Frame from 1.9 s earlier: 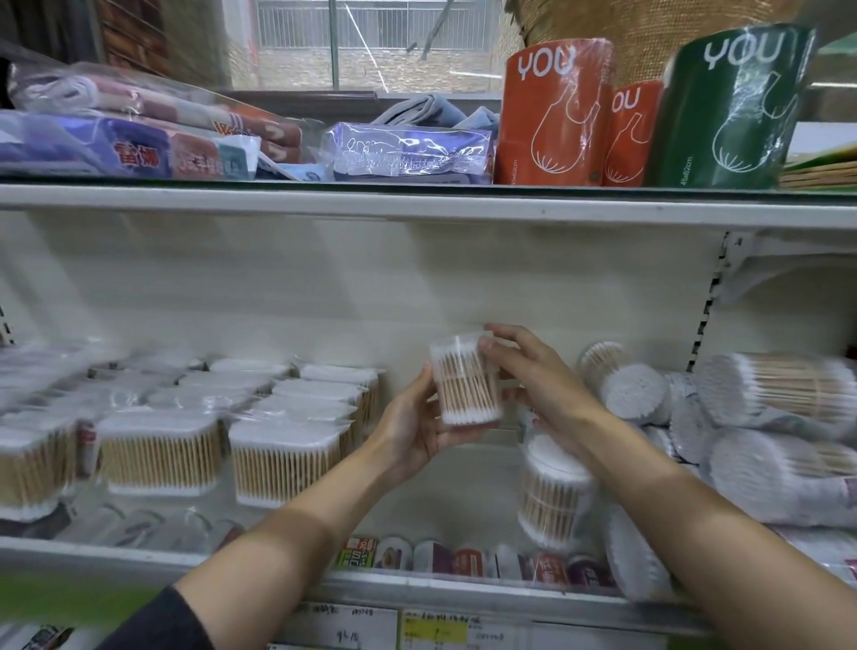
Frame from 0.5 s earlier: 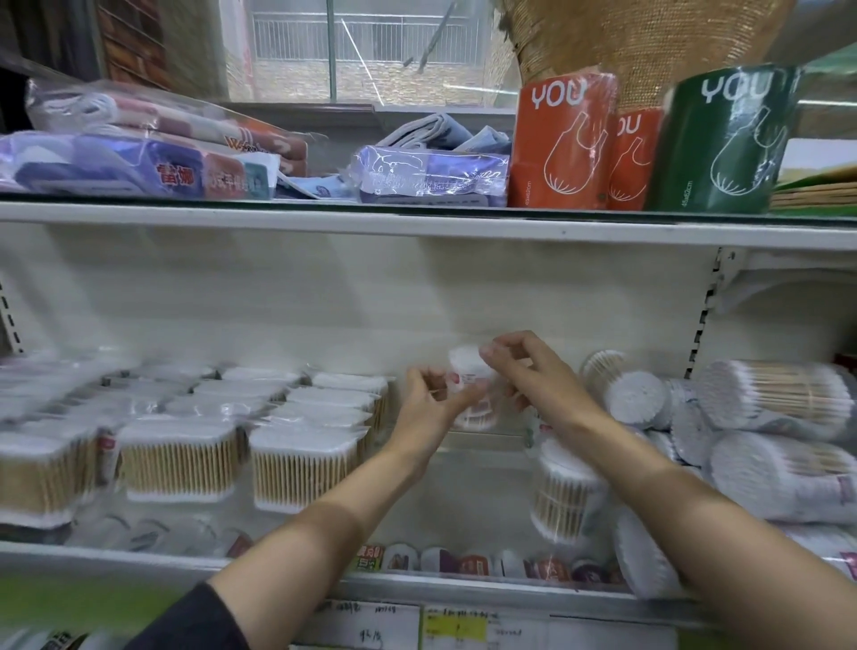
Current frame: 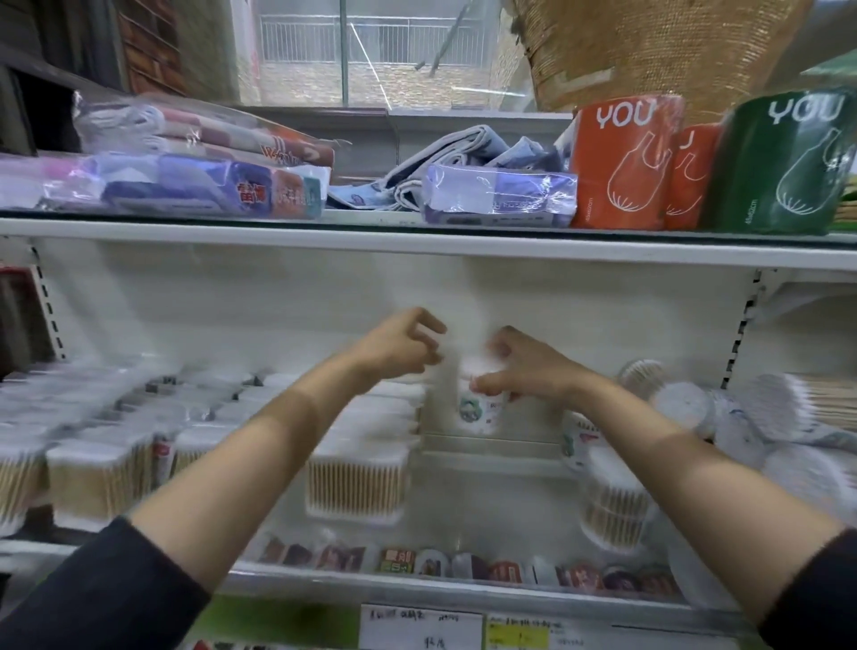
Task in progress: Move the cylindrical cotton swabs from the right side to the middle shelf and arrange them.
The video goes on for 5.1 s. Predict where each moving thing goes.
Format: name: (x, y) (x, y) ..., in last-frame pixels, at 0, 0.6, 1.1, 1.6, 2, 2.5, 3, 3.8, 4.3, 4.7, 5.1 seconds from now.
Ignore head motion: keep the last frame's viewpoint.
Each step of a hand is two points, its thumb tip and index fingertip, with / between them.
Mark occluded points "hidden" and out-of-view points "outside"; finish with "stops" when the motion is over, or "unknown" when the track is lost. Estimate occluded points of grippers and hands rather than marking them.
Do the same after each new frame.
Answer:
small round tub of cotton swabs: (481, 394) (433, 415) stops
small round tub of cotton swabs: (581, 440) (581, 440) (575, 435) (556, 427) (528, 408) (528, 405) (532, 406) (539, 402) (532, 390) (528, 391) (539, 388)
left hand: (438, 356)/(444, 334) (447, 356)/(456, 342) (514, 421)/(527, 407) (513, 429)/(520, 406) (547, 449)/(523, 415) (555, 449)/(519, 413) (556, 458)/(519, 406) (555, 446)/(518, 392) (516, 395)/(498, 361) (509, 391)/(503, 369) (515, 381)/(518, 382)
right hand: (468, 383)/(480, 344) (467, 398)/(476, 363) (549, 419)/(559, 391) (542, 399)/(545, 381) (533, 376)/(529, 369) (528, 361)/(525, 374) (531, 360)/(528, 370) (564, 335)/(534, 361) (574, 344)/(547, 351) (560, 349)/(539, 353) (571, 343)/(549, 354)

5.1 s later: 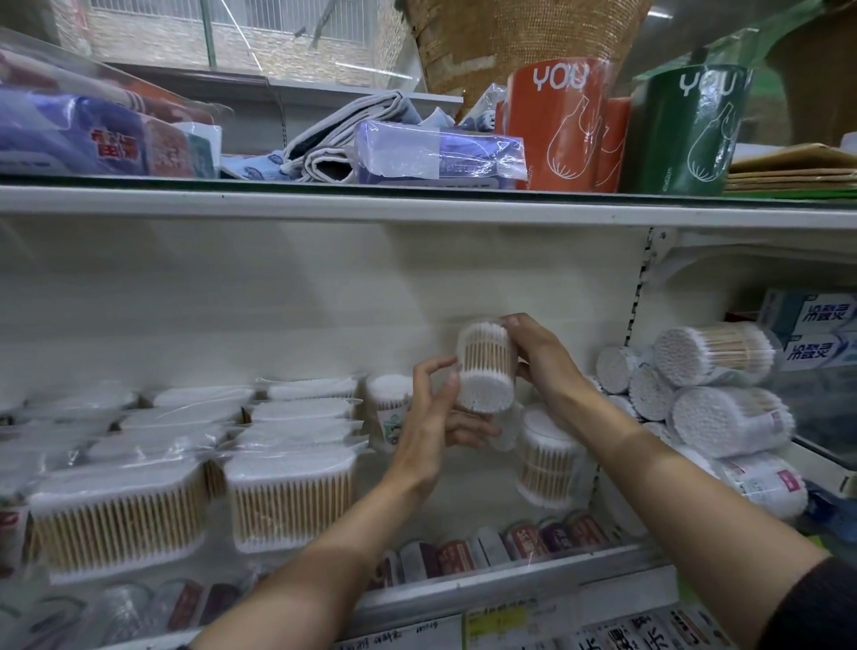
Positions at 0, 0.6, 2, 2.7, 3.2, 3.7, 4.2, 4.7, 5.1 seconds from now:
small round tub of cotton swabs: (485, 366) (467, 368) (466, 380) (398, 458) (395, 443) stops
small round tub of cotton swabs: (506, 426) (506, 426) (506, 426) (506, 426) (490, 388) (475, 350) (484, 369) (504, 371) (493, 388)
small round tub of cotton swabs: (549, 458) (549, 458) (549, 458) (549, 458) (549, 458) (549, 458) (549, 458) (565, 461) (545, 494)
left hand: (462, 361)/(461, 362) (466, 377)/(466, 378) (418, 345)/(420, 309) (397, 419)/(409, 405) (496, 406)/(501, 371) (507, 383)/(472, 368) (510, 396)/(477, 379) (509, 408)/(473, 375) (506, 411)/(479, 382)
right hand: (506, 318)/(486, 330) (496, 310)/(492, 335) (460, 351)/(462, 336) (438, 412)/(409, 393) (482, 397)/(504, 368) (489, 356)/(494, 314) (489, 342)/(494, 314) (491, 364)/(510, 315) (472, 382)/(488, 338)

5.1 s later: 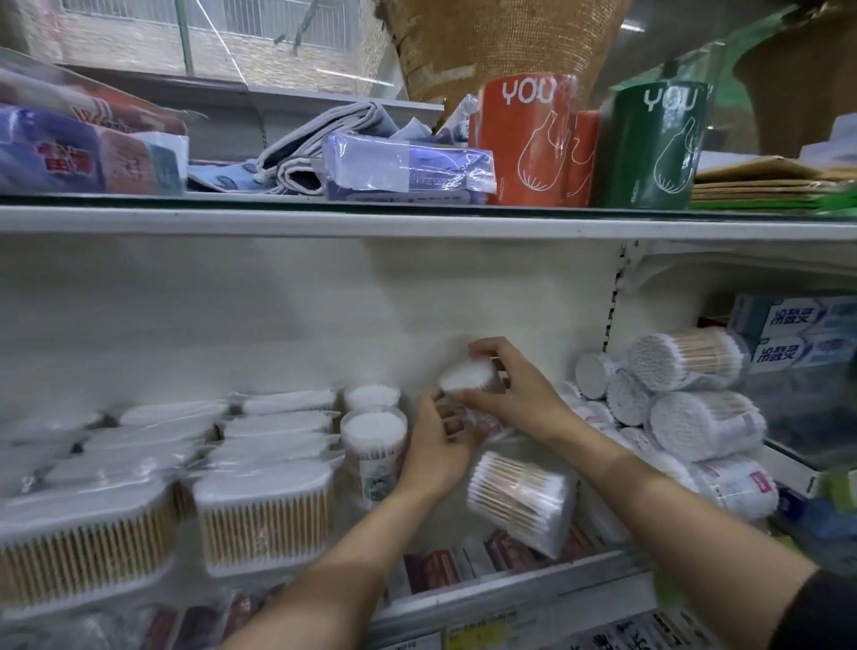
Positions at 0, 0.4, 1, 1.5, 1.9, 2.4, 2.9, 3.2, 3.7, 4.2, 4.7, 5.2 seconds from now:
small round tub of cotton swabs: (474, 397) (476, 391) (483, 379) (487, 375) (494, 377) (497, 369) (489, 382) (426, 441) (386, 515) (385, 499) stops
small round tub of cotton swabs: (521, 501) (521, 501) (521, 501) (521, 501) (521, 501) (521, 501) (521, 501) (521, 501) (521, 501) (540, 468) (537, 395) (527, 398)
left hand: (486, 420)/(459, 391) (500, 423)/(466, 378) (488, 407)/(471, 379) (495, 413)/(475, 373) (492, 411)/(482, 388) (500, 388)/(479, 382) (503, 386)/(439, 326) (434, 434)/(413, 358) (389, 495)/(398, 428) (516, 400)/(519, 375) (492, 379)/(516, 397) (480, 393)/(497, 408)
right hand: (451, 391)/(467, 347) (459, 372)/(472, 339) (490, 363)/(483, 344) (490, 364)/(488, 337) (494, 329)/(509, 359) (495, 351)/(493, 339) (496, 370)/(486, 345) (407, 421)/(437, 392) (399, 466)/(418, 449) (496, 481)/(518, 421) (531, 374)/(538, 359) (542, 351)/(523, 354)

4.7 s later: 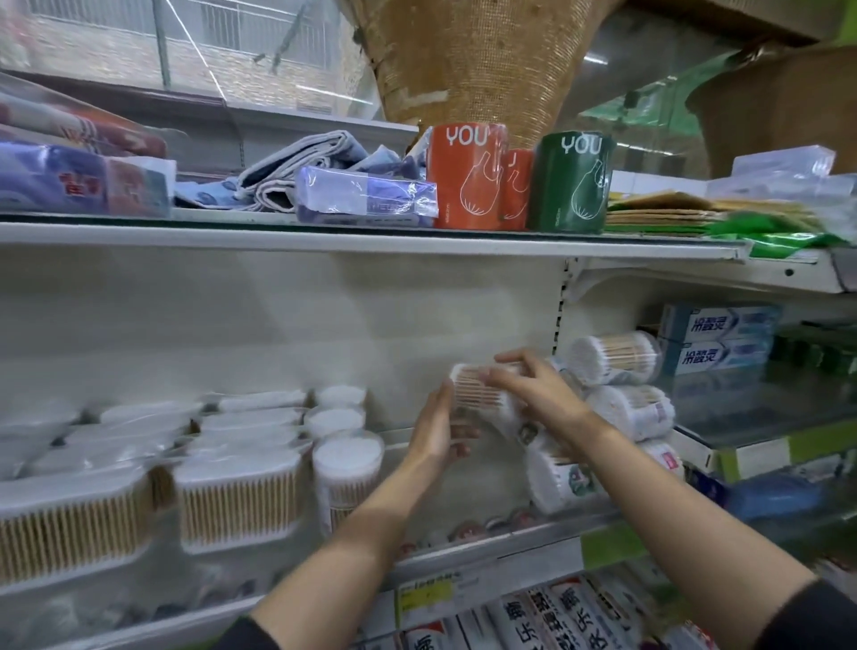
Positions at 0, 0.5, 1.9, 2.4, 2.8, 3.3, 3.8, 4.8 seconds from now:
small round tub of cotton swabs: (487, 391) (479, 395) (489, 396) (477, 388) (468, 394) (468, 395) (467, 392) (456, 381)
left hand: (447, 377)/(469, 394) (438, 390)/(454, 404) (481, 400)/(463, 406) (440, 386)/(473, 409) (438, 403)/(473, 408) (437, 405)/(453, 404) (436, 400)/(457, 402) (457, 371)/(430, 322)
right hand: (481, 372)/(489, 360) (490, 352)/(476, 356) (502, 336)/(482, 372) (505, 346)/(488, 372) (504, 349)/(483, 349) (498, 357)/(485, 355) (489, 360)/(480, 353) (462, 351)/(461, 344)

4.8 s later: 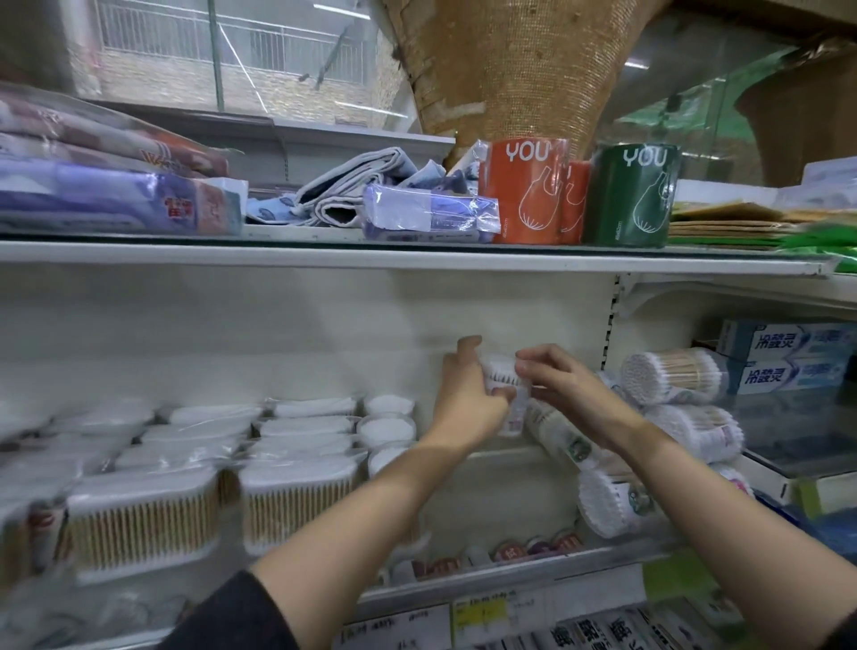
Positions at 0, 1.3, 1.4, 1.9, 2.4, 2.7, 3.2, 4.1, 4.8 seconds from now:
small round tub of cotton swabs: (505, 394) (450, 414) stops
small round tub of cotton swabs: (617, 500) (617, 500) (639, 492) (554, 401) (541, 407) (542, 406) (544, 403) (537, 415) (519, 411)
left hand: (508, 384)/(480, 334) (656, 509)/(609, 458) (635, 505)/(606, 456) (527, 412)/(524, 414) (527, 428)/(516, 420) (525, 421)/(519, 417) (523, 402)/(520, 413) (553, 430)/(522, 418) (548, 428)/(492, 409)
right hand: (513, 364)/(511, 357) (580, 395)/(565, 395) (579, 396)/(565, 395) (559, 347)/(541, 354) (545, 361)/(538, 375) (554, 361)/(547, 376) (560, 359)/(539, 373) (558, 382)/(533, 384) (547, 373)/(528, 385)

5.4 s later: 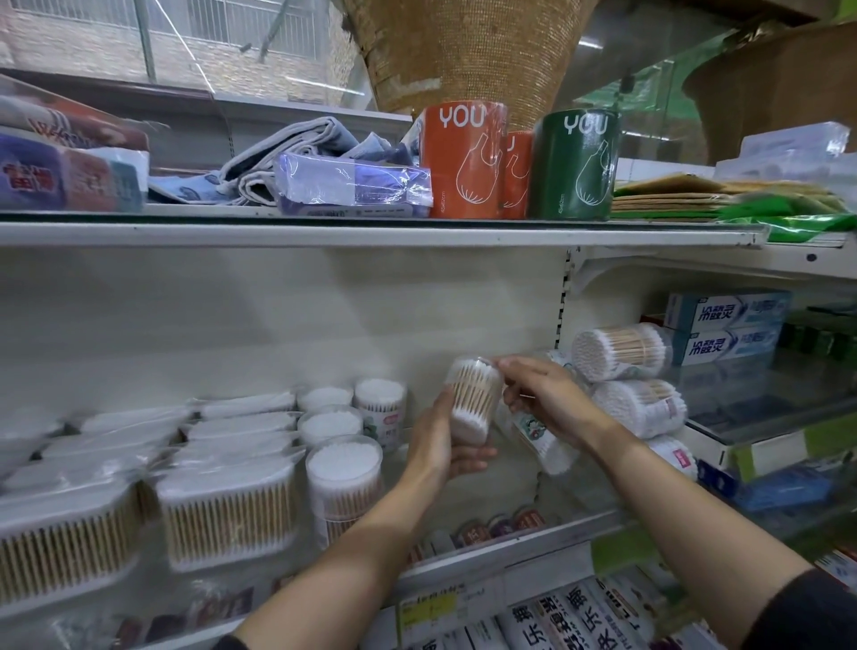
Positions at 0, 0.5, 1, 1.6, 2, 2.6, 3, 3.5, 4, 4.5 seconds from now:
small round tub of cotton swabs: (473, 398) (485, 395) (393, 437) stops
small round tub of cotton swabs: (546, 442) (546, 442) (549, 445) (552, 447) (533, 441) (505, 411) (493, 406) (491, 396) stops
left hand: (452, 387)/(469, 412) (467, 373)/(452, 386) (356, 314)/(386, 338) (492, 389)/(494, 399) (494, 439)/(496, 440) (487, 403)/(511, 425) (470, 398)/(503, 409) (455, 389)/(512, 421) (454, 387)/(515, 423) (461, 388)/(512, 409)
right hand: (496, 363)/(481, 368) (466, 361)/(493, 366) (398, 431)/(399, 406) (521, 402)/(512, 389) (502, 430)/(516, 389) (488, 397)/(513, 377) (497, 360)/(518, 372) (509, 341)/(518, 362) (502, 356)/(516, 360) (518, 359)/(514, 361)

